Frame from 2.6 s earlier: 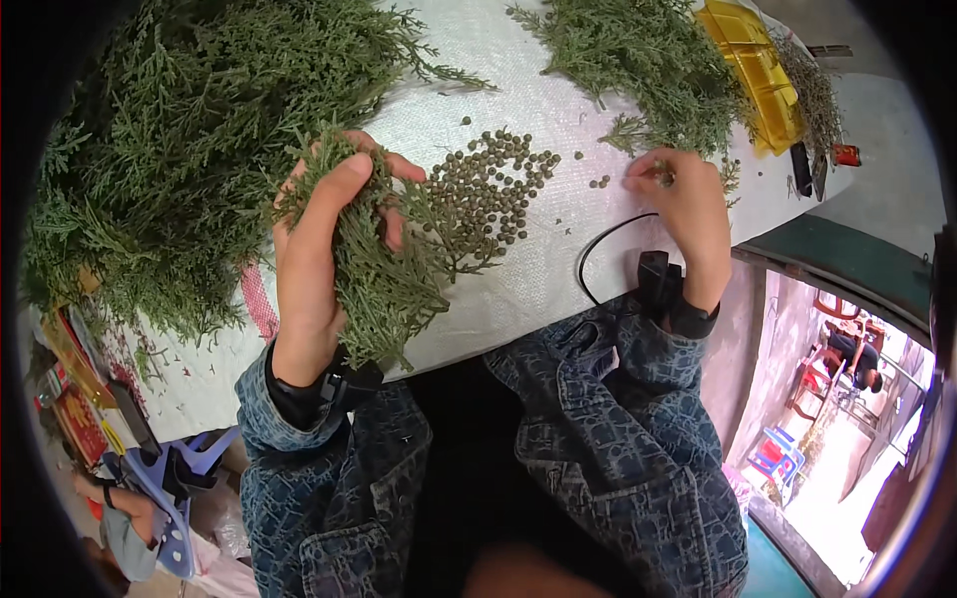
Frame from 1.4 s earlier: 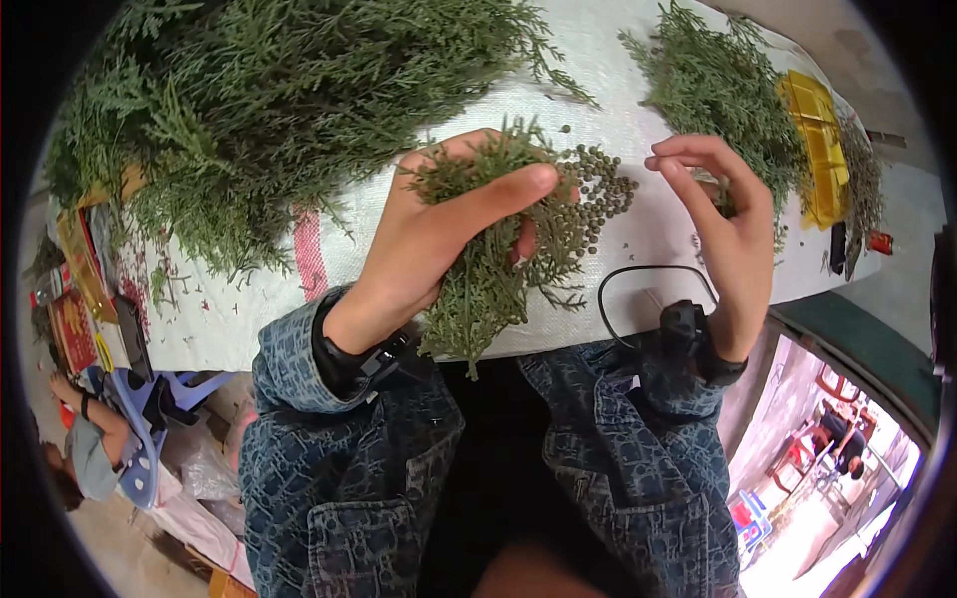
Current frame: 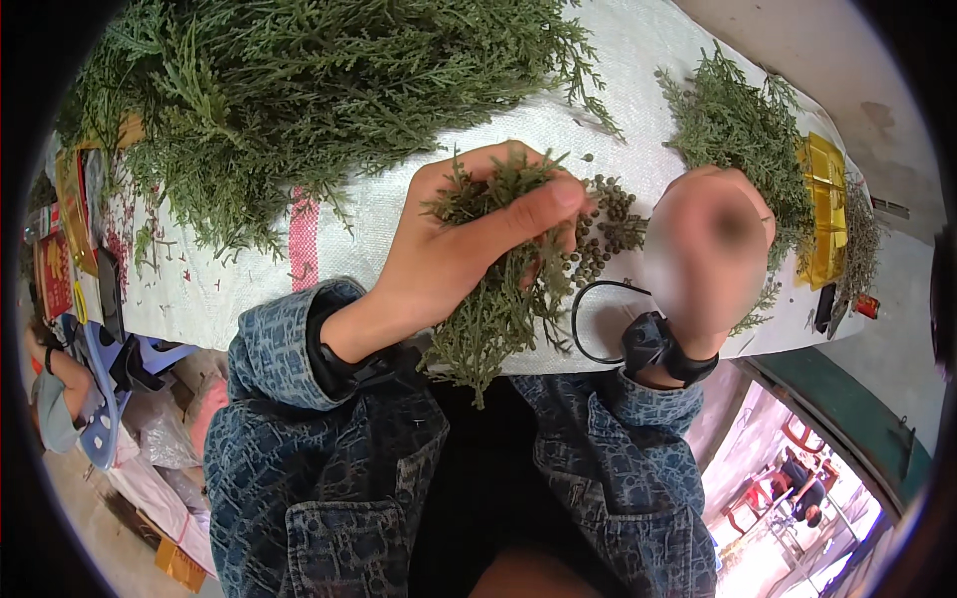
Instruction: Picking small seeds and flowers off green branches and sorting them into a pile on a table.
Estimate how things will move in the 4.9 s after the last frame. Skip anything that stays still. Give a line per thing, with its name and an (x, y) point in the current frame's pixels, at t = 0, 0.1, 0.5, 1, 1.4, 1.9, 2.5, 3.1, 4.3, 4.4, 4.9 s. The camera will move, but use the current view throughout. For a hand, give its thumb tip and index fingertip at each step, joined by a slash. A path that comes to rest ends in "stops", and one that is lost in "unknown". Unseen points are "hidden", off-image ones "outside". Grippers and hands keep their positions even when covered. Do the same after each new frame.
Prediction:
large bunch of green cypress sprigs: (501, 269) (500, 272) (514, 269) (518, 272) (518, 271) (519, 284) (521, 289) (517, 295) (519, 287) (498, 275) (496, 273)
small bunch of seed-tipped green sprigs: hidden hidden (688, 231) (685, 226) (681, 228) (685, 226) (679, 227) (676, 226) (678, 238) (683, 245) (779, 318)
left hand: (572, 195)/(573, 205) (572, 196)/(572, 207) (573, 203)/(575, 209) (573, 203)/(572, 211) (576, 212)/(570, 212) (588, 225)/(581, 231) (589, 241)/(583, 241) (590, 251)/(587, 251) (587, 218)/(591, 231) (565, 184)/(589, 209) (546, 171)/(587, 177)
right hand: (657, 211)/(675, 187) (635, 215)/(652, 190) (595, 224)/(610, 198) (602, 221)/(616, 196) (597, 225)/(615, 205) (603, 230)/(619, 211) (594, 239)/(610, 217) (600, 250)/(617, 232) (580, 259)/(604, 204) (651, 237)/(665, 205) (904, 310)/(890, 292)

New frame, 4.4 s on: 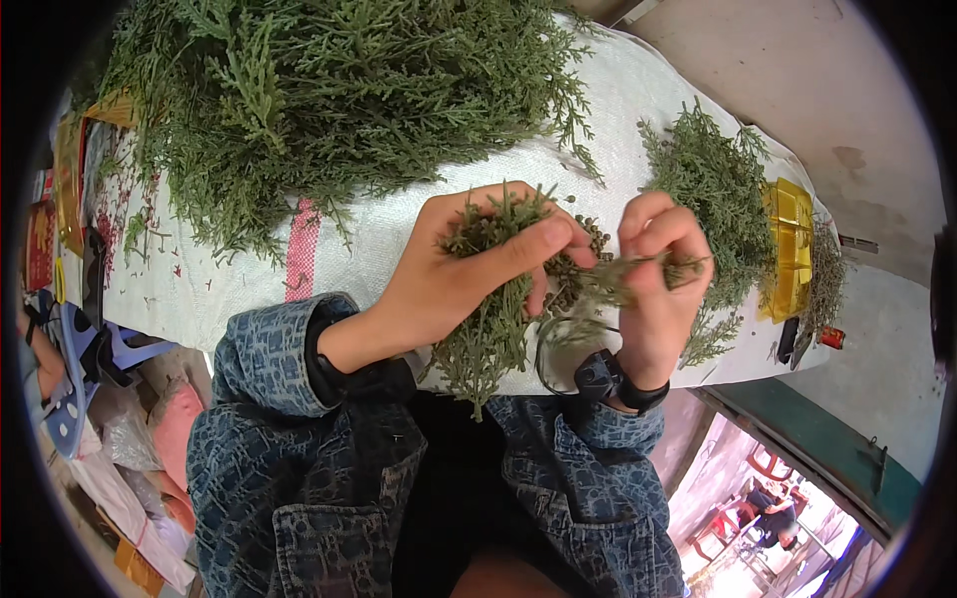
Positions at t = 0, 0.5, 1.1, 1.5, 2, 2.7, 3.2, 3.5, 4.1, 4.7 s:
large bunch of green cypress sprigs: (490, 296) (488, 294) (486, 285) (493, 283) (489, 276) (511, 295) (512, 307) (509, 310) (506, 307) (510, 301)
small bunch of seed-tipped green sprigs: (650, 277) (735, 341) (676, 220) (652, 224) (646, 237) (658, 263) (652, 268) stops
left hand: (555, 222)/(571, 244) (539, 209)/(572, 216) (540, 231)/(544, 213) (540, 217)/(546, 214) (534, 202)/(545, 202) (560, 242)/(562, 240) (560, 263)/(567, 249) (559, 263)/(565, 245) (556, 259)/(562, 241) (560, 250)/(570, 242)
right hand: (624, 269)/(637, 243) (853, 327)/(839, 314) (640, 210)/(642, 197) (623, 221)/(626, 207) (615, 242)/(619, 228) (592, 260)/(604, 245) (581, 267)/(598, 253) (580, 265)/(593, 252) (582, 257)/(588, 246) (566, 272)/(590, 244)

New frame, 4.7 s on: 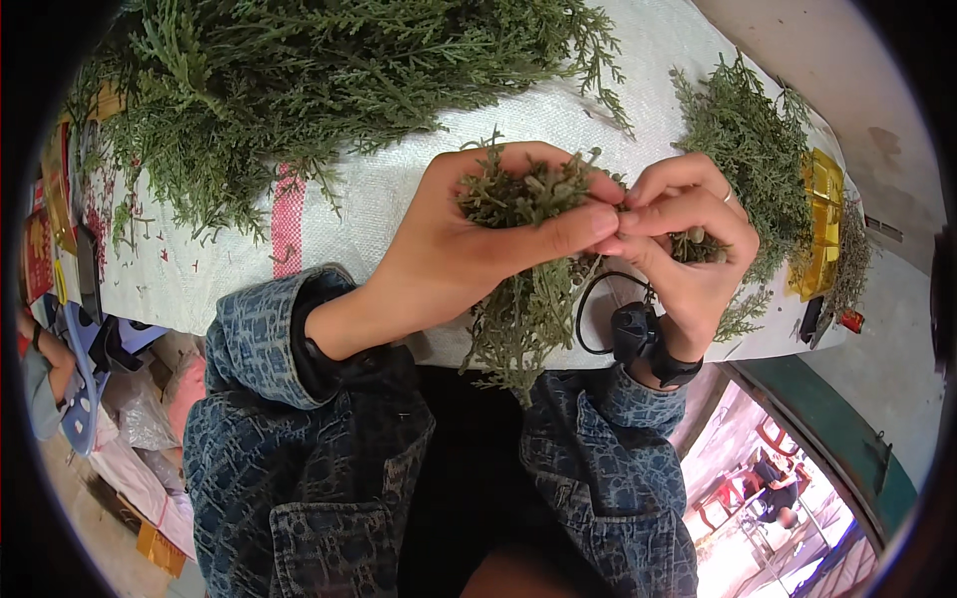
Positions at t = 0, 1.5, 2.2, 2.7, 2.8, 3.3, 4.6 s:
large bunch of green cypress sprigs: (526, 274) (528, 266) (513, 226) (485, 271) (490, 272) (497, 271) (475, 351)
small bunch of seed-tipped green sprigs: (695, 245) (741, 280) (727, 279) (718, 287) (708, 290) (700, 298) (703, 241)
left hand: (589, 213)/(600, 202) (562, 169)/(576, 204) (527, 118)/(556, 157) (588, 213)/(575, 208) (589, 214)/(594, 201) (591, 197)/(608, 192) (530, 408)/(556, 401)
right hand: (594, 239)/(624, 207) (847, 275)/(813, 213) (710, 309)/(717, 261) (723, 334)/(740, 285) (706, 340)/(725, 291) (690, 344)/(703, 295) (659, 229)/(661, 214)

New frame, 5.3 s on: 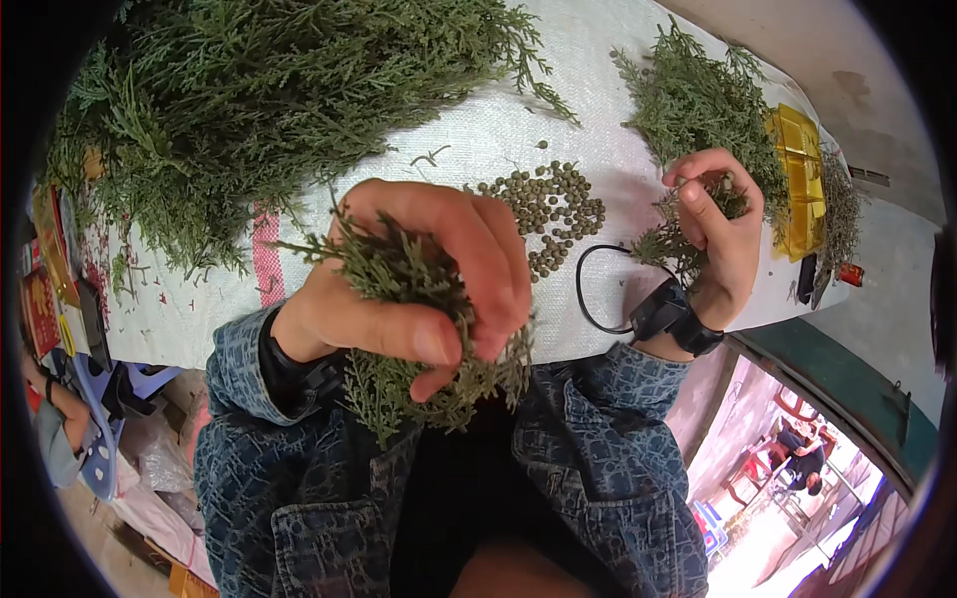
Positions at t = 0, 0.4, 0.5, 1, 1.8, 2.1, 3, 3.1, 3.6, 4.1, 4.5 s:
large bunch of green cypress sprigs: (416, 321) (418, 290) (419, 282) (441, 270) (476, 277) (472, 277) (471, 276) (471, 277) (462, 274) (425, 247) (441, 250)
small bunch of seed-tipped green sprigs: (695, 224) (690, 221) (687, 221) (691, 205) (670, 213) (665, 214) (656, 214) (654, 215) (666, 215) (735, 206) (738, 201)
left hand: (446, 341)/(461, 318) (479, 247)/(481, 222) (477, 228)/(476, 207) (503, 205)/(504, 197) (549, 222)/(555, 198) (544, 223)/(542, 190) (539, 221)/(526, 174) (539, 222)/(526, 175) (525, 207)/(523, 165) (437, 141)/(428, 111) (457, 144)/(448, 125)
right hand: (678, 185)/(679, 168) (677, 180)/(675, 164) (673, 178)/(669, 162) (652, 191)/(669, 176) (581, 213)/(588, 197) (571, 219)/(578, 197) (560, 225)/(565, 207) (560, 226)/(564, 209) (581, 216)/(587, 195) (821, 208)/(815, 193) (823, 226)/(831, 254)

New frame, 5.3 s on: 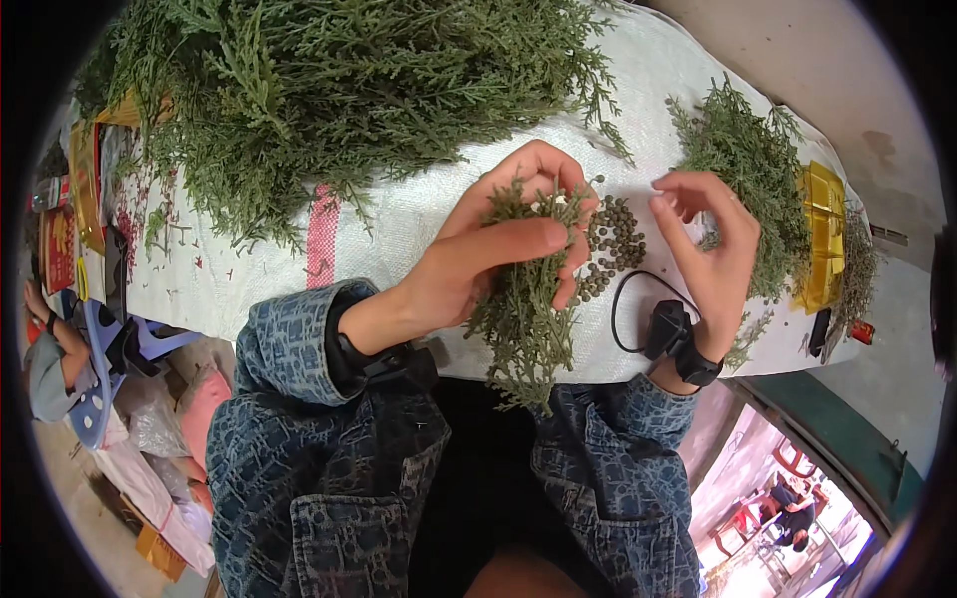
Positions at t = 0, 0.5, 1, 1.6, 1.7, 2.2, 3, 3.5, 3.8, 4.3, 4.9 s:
small round green seed: (598, 178) (601, 179) (603, 179) (620, 230) (615, 229) (614, 227) (608, 229) (611, 230) (608, 229) (607, 237) (607, 242)
left hand: (569, 224)/(587, 200) (555, 204)/(565, 206) (576, 220)/(555, 223) (582, 220)/(589, 213) (584, 220)/(590, 213) (585, 220)/(590, 213) (584, 224)/(585, 207) (584, 225)/(588, 214) (585, 226)/(587, 219) (591, 239)/(591, 235) (590, 236)/(593, 233)
right hand: (659, 206)/(667, 191) (632, 198)/(621, 172) (618, 193)/(616, 175) (622, 241)/(628, 214) (616, 239)/(620, 213) (619, 232)/(614, 212) (614, 233)/(609, 217) (615, 232)/(609, 216) (610, 232)/(606, 219) (605, 235)/(601, 223) (609, 241)/(601, 225)

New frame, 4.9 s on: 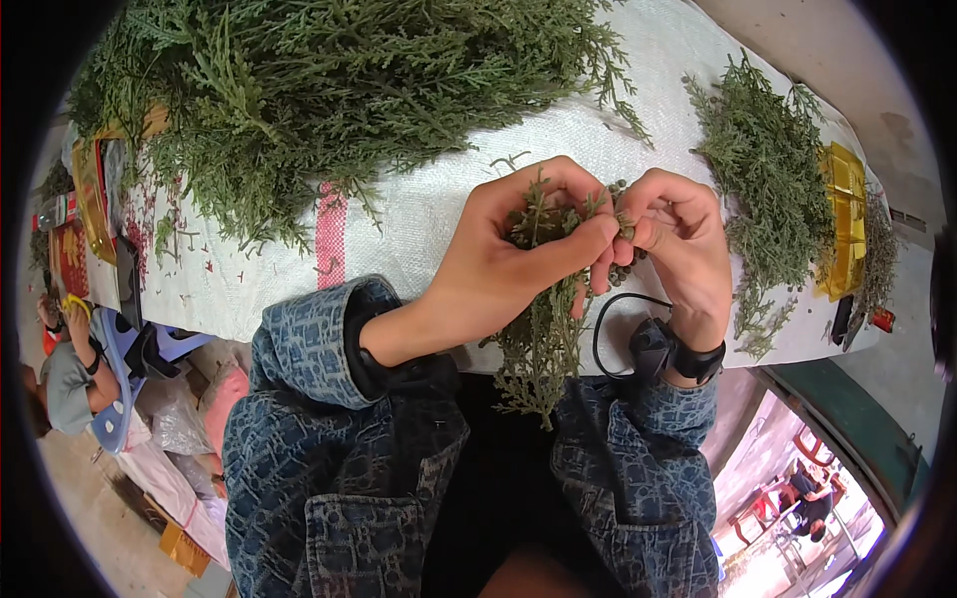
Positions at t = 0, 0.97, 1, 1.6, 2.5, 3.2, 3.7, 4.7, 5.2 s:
left hand: (609, 226)/(612, 222) (607, 226)/(614, 221) (607, 226)/(614, 220) (592, 212)/(594, 201) (594, 201)/(603, 190) (603, 212)/(602, 199) (594, 209)/(597, 200) (593, 212)/(595, 203) (590, 216)/(592, 204)
right hand: (629, 229)/(620, 212) (649, 209)/(641, 193) (659, 194)/(653, 177) (631, 182)/(629, 169) (624, 208)/(626, 181) (625, 217)/(632, 193) (617, 210)/(622, 192) (619, 215)/(624, 196) (622, 217)/(620, 205)

